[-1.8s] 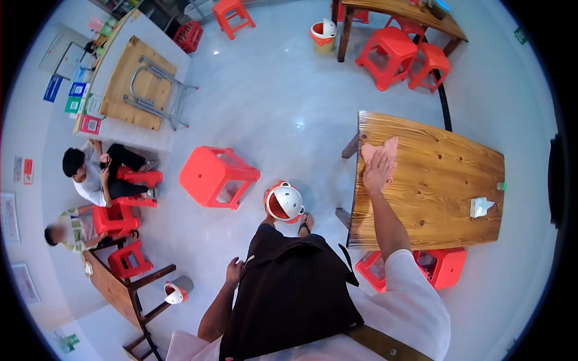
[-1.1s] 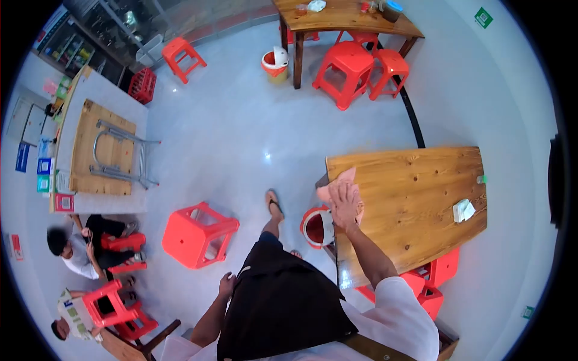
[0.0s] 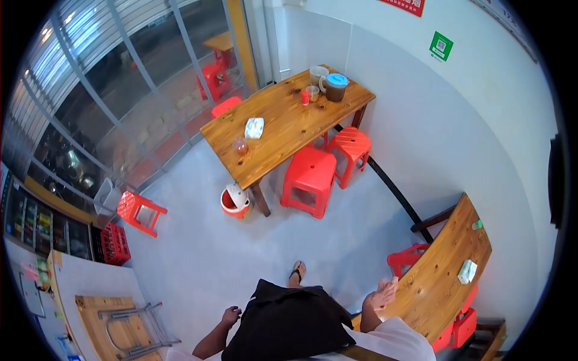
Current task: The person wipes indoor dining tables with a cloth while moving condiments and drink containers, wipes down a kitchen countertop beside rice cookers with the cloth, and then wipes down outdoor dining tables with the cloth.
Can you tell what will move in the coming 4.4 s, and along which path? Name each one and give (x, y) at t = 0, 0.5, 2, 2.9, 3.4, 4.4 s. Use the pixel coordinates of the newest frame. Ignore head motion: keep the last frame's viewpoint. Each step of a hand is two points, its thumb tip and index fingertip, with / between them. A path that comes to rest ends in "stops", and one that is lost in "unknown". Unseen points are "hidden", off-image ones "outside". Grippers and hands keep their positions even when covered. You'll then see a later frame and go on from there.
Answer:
pink cleaning cloth: (385, 292) (314, 180) (312, 135) (302, 103) (273, 122) (257, 97)
small round pinkish condiment jar: (240, 145) (240, 145) (240, 145) (240, 129) (249, 123) (281, 119)
left hand: (241, 309)/(238, 305) (233, 211)/(234, 214) (226, 148)/(223, 156) (244, 132)/(239, 124) (253, 121)/(248, 115) (249, 118)/(244, 110)
right hand: (383, 289)/(392, 288) (320, 171)/(324, 169) (312, 123)/(315, 126) (299, 110)/(299, 104) (275, 125)/(270, 123) (258, 100)/(251, 101)

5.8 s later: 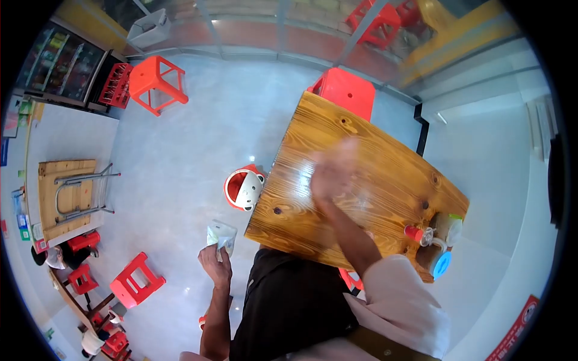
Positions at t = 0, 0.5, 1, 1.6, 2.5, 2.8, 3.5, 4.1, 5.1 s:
pink cleaning cloth: (338, 162) (410, 165) (302, 120) (312, 103) (314, 123) (317, 107) (316, 107) (324, 110) (390, 136)
tissue pack: (221, 237) (220, 228) (220, 227) (226, 231) (280, 226) (305, 223) stops
left hand: (223, 249)/(219, 245) (220, 243)/(216, 237) (220, 241)/(217, 237) (225, 246)/(222, 241) (276, 243)/(279, 237) (298, 238)/(304, 229) (273, 177)/(266, 179) stops
right hand: (339, 175)/(340, 161) (401, 152)/(405, 148) (295, 128)/(296, 114) (305, 119)/(308, 103) (307, 130)/(310, 113) (312, 121)/(313, 104) (319, 121)/(315, 106) (324, 121)/(318, 105) (381, 133)/(384, 129)

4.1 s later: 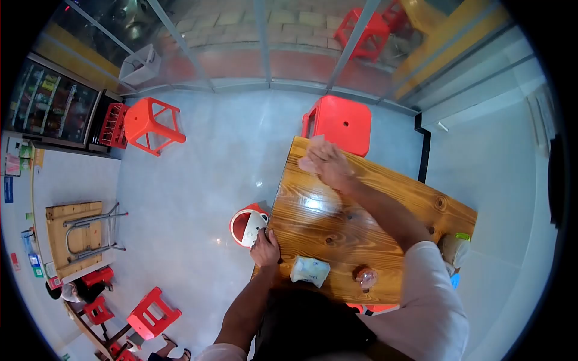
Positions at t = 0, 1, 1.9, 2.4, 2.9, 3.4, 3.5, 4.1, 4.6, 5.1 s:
pink cleaning cloth: (316, 156) (389, 171) (380, 208) (400, 268) (421, 295) (455, 276) (464, 261) (444, 296) (460, 266) (408, 285)
pitcher with blue lid: (453, 281) (453, 281) (453, 281) (453, 281) (453, 281) (450, 287) (448, 286) (434, 292) (388, 294) (386, 262)
left hand: (271, 231)/(264, 231) (270, 232)/(264, 231) (276, 231)/(266, 230) (278, 234)/(266, 228) (334, 245)/(327, 231) (452, 285)/(462, 278) (452, 282)/(462, 275) (435, 295)/(436, 291) (391, 305)/(389, 304) (392, 286)/(386, 280)
right hand: (318, 169)/(309, 152) (379, 169)/(382, 163) (379, 219)/(386, 209) (388, 279)/(397, 269) (415, 297)/(423, 295) (450, 277)/(457, 274) (458, 265)/(464, 260) (440, 294)/(445, 293) (457, 266)/(462, 264) (401, 296)/(407, 287)

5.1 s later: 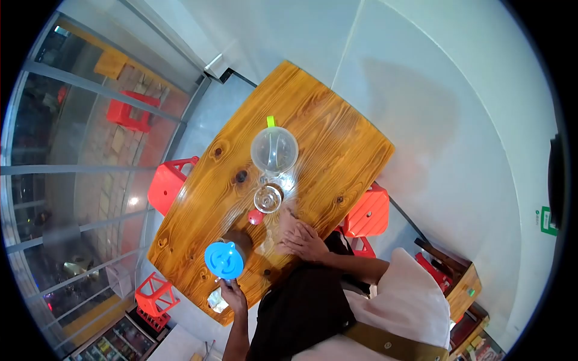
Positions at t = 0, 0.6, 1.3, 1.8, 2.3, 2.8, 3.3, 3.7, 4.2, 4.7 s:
pink cleaning cloth: (289, 231) (311, 103) (298, 185) (261, 240) (274, 239) (307, 129) (221, 184) (279, 103) (244, 101) (350, 122)
clear pitcher with green handle: (275, 151) (275, 151) (212, 172) (184, 224) stops
clear glass cruet: (268, 199) (268, 199) (268, 199) (268, 199) (271, 193) (239, 181) (214, 195) (224, 209) (228, 199) (263, 181)
small red-capped shaker: (256, 217) (256, 217) (256, 217) (256, 217) hidden hidden hidden (224, 221) (229, 215) hidden
left hand: (232, 278)/(228, 275) (263, 225)/(232, 202) (226, 182)/(201, 155) (240, 221)/(212, 193) (280, 205)/(258, 182) (248, 189)/(222, 170) (228, 201)/(195, 182) (236, 216)/(203, 196) (243, 204)/(210, 186) (272, 193)/(248, 165)
right hand: (297, 246)/(287, 236) (307, 120)/(309, 106) (302, 206)/(295, 193) (270, 249)/(258, 240) (265, 246)/(260, 241) (307, 141)/(306, 127) (241, 179)/(235, 170) (262, 113)/(264, 103) (239, 106)/(240, 100) (346, 127)/(354, 114)

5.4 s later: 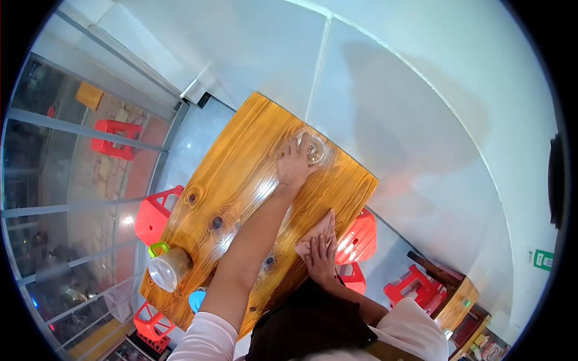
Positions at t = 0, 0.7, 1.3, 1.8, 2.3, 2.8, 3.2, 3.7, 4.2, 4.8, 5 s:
pink cleaning cloth: (318, 236) (326, 249) (253, 329) (257, 317) (249, 316) (272, 303) (319, 294) (258, 294) (225, 305) (251, 327) (249, 331)
small round pinkish condiment jar: hidden (211, 313) (211, 313) (211, 313) (211, 313) (227, 303) (287, 231) (318, 197) stops
pitcher with blue lid: (200, 301) (200, 301) (200, 301) (208, 303) (214, 268) (215, 266) (215, 266) (215, 266) (216, 265) (218, 299) (219, 302)
clear pitcher with green handle: (169, 269) (169, 269) (169, 269) (169, 269) (169, 269) (169, 269) (169, 269) (169, 269) (169, 268) (204, 304) (207, 302)
left hand: (317, 164)/(305, 133) (269, 297)/(259, 285) (209, 351)/(208, 350) (218, 325)/(207, 318) (217, 300)/(200, 284) (234, 309)/(224, 299) (299, 259)/(288, 239) (207, 310)/(210, 310) (156, 269)/(147, 263) (200, 330)/(194, 327) (212, 330)/(203, 326)
right hand: (310, 253)/(319, 237) (312, 248)/(320, 240) (248, 332)/(247, 329) (255, 318)/(256, 303) (242, 314)/(241, 299) (271, 300)/(273, 283) (318, 295)/(324, 281) (261, 294)/(252, 281) (217, 304)/(214, 282) (240, 324)/(236, 316) (238, 328)/(238, 321)

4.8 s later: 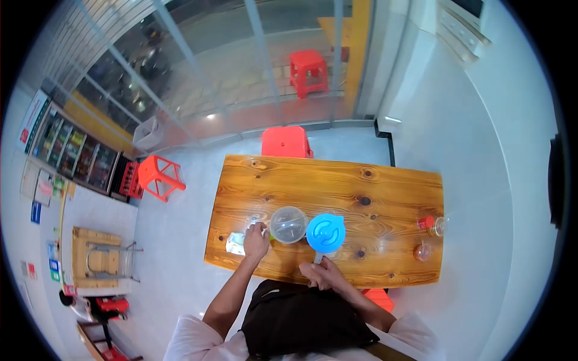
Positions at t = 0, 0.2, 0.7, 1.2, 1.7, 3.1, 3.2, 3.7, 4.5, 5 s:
pink cleaning cloth: (313, 274) (308, 276) (297, 290) (235, 304) (156, 307) (120, 359) (121, 358) outside outside outside
pitcher with blue lid: (325, 234) (324, 236) (316, 251) (246, 268) (138, 283) (113, 359) (115, 359) outside outside outside
clear pitcher with green handle: (288, 225) (289, 226) (283, 261) (209, 292) (163, 323) outside outside outside outside outside
left hand: (270, 233)/(264, 227) (272, 245)/(268, 235) (270, 284)/(270, 278) (200, 313)/(205, 311) (165, 336)/(170, 334) outside outside outside outside outside
right hand: (313, 264)/(313, 257) (310, 265)/(308, 262) (294, 273)/(287, 279) (231, 295)/(227, 299) (150, 303)/(153, 307) (118, 360)/(120, 360) (120, 359)/(121, 359) outside outside outside

